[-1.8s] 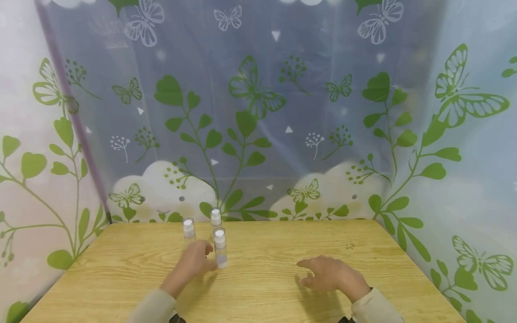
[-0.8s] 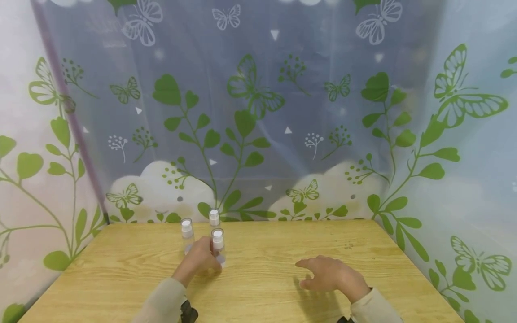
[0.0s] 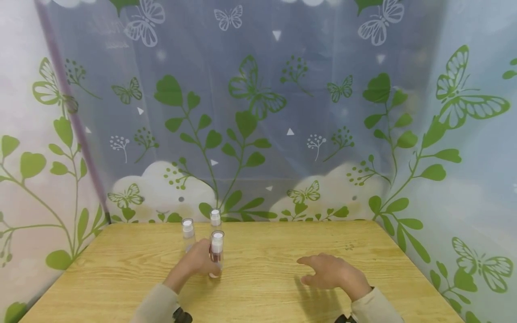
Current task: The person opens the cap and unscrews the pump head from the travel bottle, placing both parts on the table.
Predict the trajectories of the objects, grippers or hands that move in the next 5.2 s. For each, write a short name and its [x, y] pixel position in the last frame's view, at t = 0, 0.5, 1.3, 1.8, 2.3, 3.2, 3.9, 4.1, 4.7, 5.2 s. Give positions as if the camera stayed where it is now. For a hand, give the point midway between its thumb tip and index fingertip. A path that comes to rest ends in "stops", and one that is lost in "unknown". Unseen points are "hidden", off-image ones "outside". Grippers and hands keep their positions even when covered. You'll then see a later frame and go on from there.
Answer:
clear travel bottle: [216, 261] [220, 275] [226, 285] [231, 289] [232, 292] [234, 293] [238, 295] [238, 296] stops
clear plastic cap: [217, 239] [237, 254] [247, 273] [254, 282] [256, 285] [258, 286] [261, 287] [261, 289] stops
white pump head: [217, 243] [234, 258] [243, 276] [250, 283] [252, 286] [254, 287] [257, 288] [257, 290] stops
left hand: [220, 261] [224, 278] [229, 286] [234, 289] [236, 291] [239, 291] [241, 292] [241, 294] stops
right hand: [297, 266] [294, 266] [286, 265] [281, 267] [277, 268] [272, 271] [264, 277] [260, 279] [257, 284] [258, 287]

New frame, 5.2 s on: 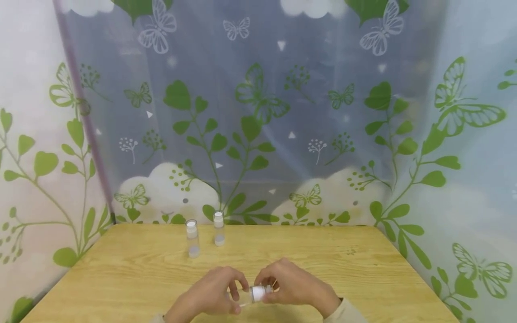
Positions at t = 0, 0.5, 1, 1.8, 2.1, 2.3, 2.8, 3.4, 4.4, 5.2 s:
clear travel bottle: [242, 297] [242, 297] [242, 296] [241, 293] [241, 293] [240, 292] [235, 290] stops
clear plastic cap: [263, 293] [264, 292] [263, 291] [262, 289] [262, 288] [261, 288] [265, 282] [270, 281] [276, 283] [279, 282]
white pump head: [259, 293] [260, 293] [259, 292] [258, 290] [258, 289] [257, 288] [253, 286] [251, 286] stops
left hand: [244, 295] [245, 296] [244, 295] [243, 293] [243, 292] [242, 292] [237, 290] stops
right hand: [258, 287] [257, 288] [257, 289] [257, 284] [257, 283] [256, 283] [263, 277] [266, 276] [270, 280] [274, 282]

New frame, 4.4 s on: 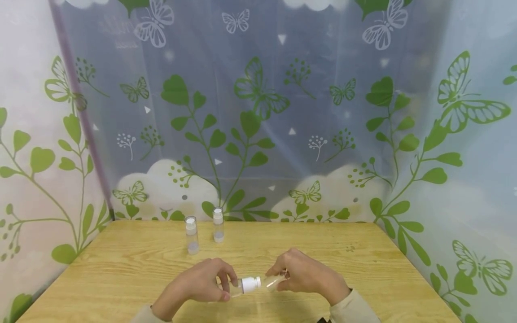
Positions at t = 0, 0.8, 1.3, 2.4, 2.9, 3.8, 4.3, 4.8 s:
clear plastic cap: [275, 280] [279, 279] [281, 272] [292, 246] [296, 239] [299, 238] [297, 238] hidden
right hand: [270, 277] [273, 279] [277, 270] [291, 245] [294, 238] [298, 239] [296, 238] [291, 239]

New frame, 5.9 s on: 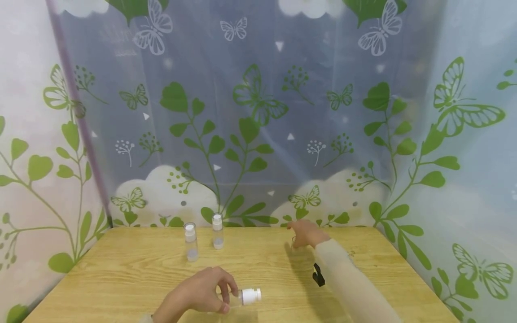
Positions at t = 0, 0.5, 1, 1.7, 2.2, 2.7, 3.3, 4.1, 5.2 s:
right hand: [288, 233] [274, 248] [268, 276] [263, 285] [261, 289] [258, 291] [253, 295] [252, 298] [252, 299]

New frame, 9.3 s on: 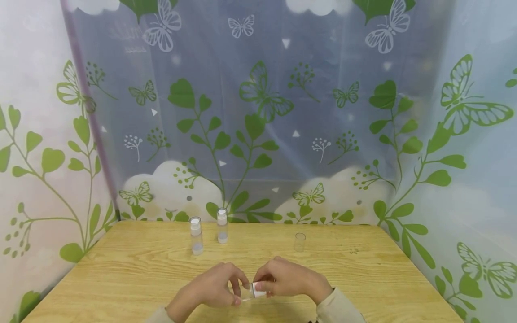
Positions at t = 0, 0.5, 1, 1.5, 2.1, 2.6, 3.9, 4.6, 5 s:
white pump head: [260, 289] [260, 285] [259, 282] [258, 282] [257, 279] stops
right hand: [254, 281] [254, 282] [253, 272] [254, 271] [255, 274] [255, 274] [252, 266] [252, 270] [253, 270]

